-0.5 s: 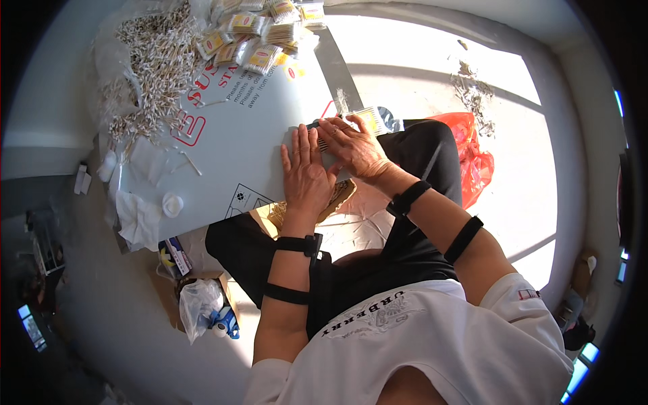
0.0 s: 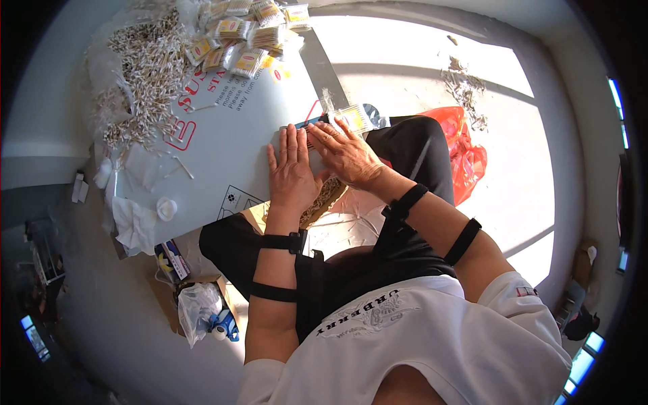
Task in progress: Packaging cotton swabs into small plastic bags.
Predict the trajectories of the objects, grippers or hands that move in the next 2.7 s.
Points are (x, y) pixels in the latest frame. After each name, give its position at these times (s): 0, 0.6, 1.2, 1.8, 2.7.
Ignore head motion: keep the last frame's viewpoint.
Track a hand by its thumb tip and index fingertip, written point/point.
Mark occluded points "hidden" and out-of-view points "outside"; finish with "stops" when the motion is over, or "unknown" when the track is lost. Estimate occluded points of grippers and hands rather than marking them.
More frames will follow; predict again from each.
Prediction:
right hand: (322, 175)/(309, 134) (340, 165)/(325, 136) (334, 138)/(329, 133) (333, 135)/(331, 131) (330, 149)/(318, 123)

